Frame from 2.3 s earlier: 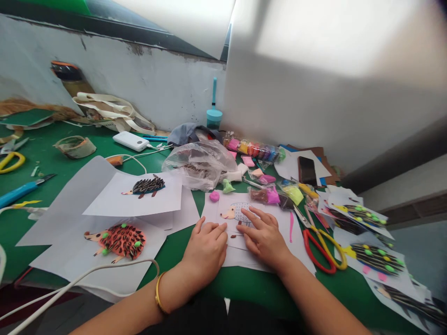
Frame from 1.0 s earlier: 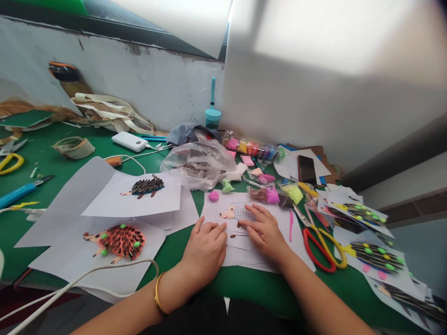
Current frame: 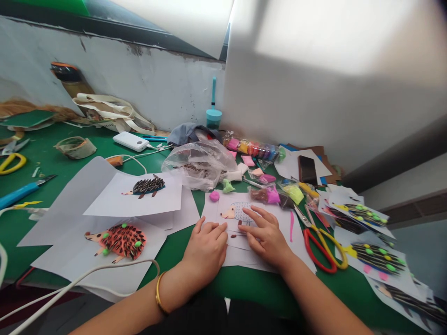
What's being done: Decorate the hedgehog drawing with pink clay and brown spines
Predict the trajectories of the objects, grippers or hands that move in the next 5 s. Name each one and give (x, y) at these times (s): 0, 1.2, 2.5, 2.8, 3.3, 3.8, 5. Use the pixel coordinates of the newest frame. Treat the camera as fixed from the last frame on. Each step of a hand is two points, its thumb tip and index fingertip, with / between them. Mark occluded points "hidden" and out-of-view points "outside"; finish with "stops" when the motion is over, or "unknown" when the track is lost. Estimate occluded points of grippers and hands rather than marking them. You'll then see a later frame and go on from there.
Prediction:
right hand: (249, 233)/(239, 230) (249, 232)/(239, 230) (245, 232)/(237, 227) (235, 235)/(233, 237) (232, 224)/(229, 225) (234, 231)/(228, 229) (232, 237)/(226, 228)

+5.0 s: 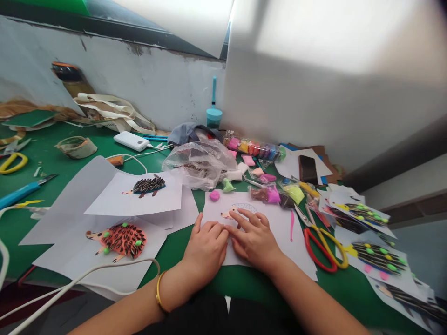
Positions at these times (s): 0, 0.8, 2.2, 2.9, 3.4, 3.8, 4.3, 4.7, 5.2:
right hand: (233, 237)/(227, 228) (236, 233)/(232, 226) (236, 236)/(232, 222) (236, 235)/(231, 229) (235, 236)/(230, 227) (239, 233)/(230, 218) (237, 235)/(231, 230) (234, 237)/(228, 222) (231, 238)/(226, 218)

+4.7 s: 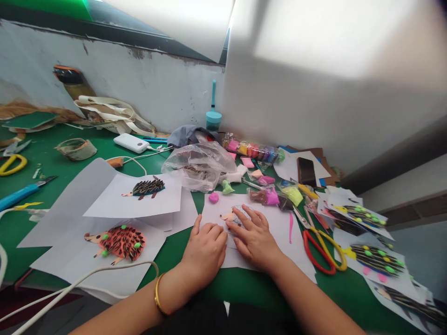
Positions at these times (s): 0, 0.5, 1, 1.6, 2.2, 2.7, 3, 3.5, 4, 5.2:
small paper with hedgehog drawing: (238, 221) (238, 221) (238, 221) (238, 221) (238, 221) (238, 221) (238, 221) (238, 221) (238, 221) (235, 229)
right hand: (233, 239)/(226, 224) (229, 240)/(225, 220) (233, 237)/(227, 228) (236, 235)/(230, 227) (232, 239)/(227, 229) (234, 239)/(227, 229) (231, 240)/(225, 227) (233, 238)/(227, 230) (232, 237)/(226, 229) (226, 221)/(224, 221)

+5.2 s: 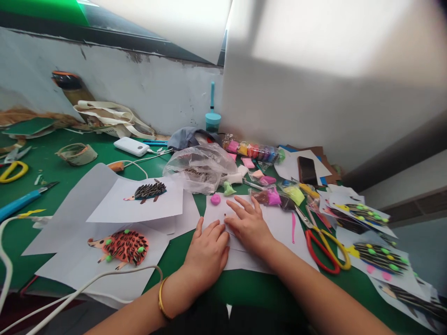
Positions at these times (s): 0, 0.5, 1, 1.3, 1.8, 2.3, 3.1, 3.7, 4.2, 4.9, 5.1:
left hand: (226, 245)/(230, 237) (226, 245)/(231, 236) (226, 244)/(232, 233) (231, 244)/(230, 228) (245, 275)/(246, 251) (247, 276)/(246, 246) (250, 272)/(245, 242) stops
right hand: (229, 223)/(227, 222) (230, 222)/(227, 223) (233, 219)/(230, 220) (255, 223)/(251, 224) (251, 234)/(247, 236) (245, 232)/(243, 235) (251, 235)/(242, 234) (258, 238)/(247, 232) (252, 241)/(244, 234) stops

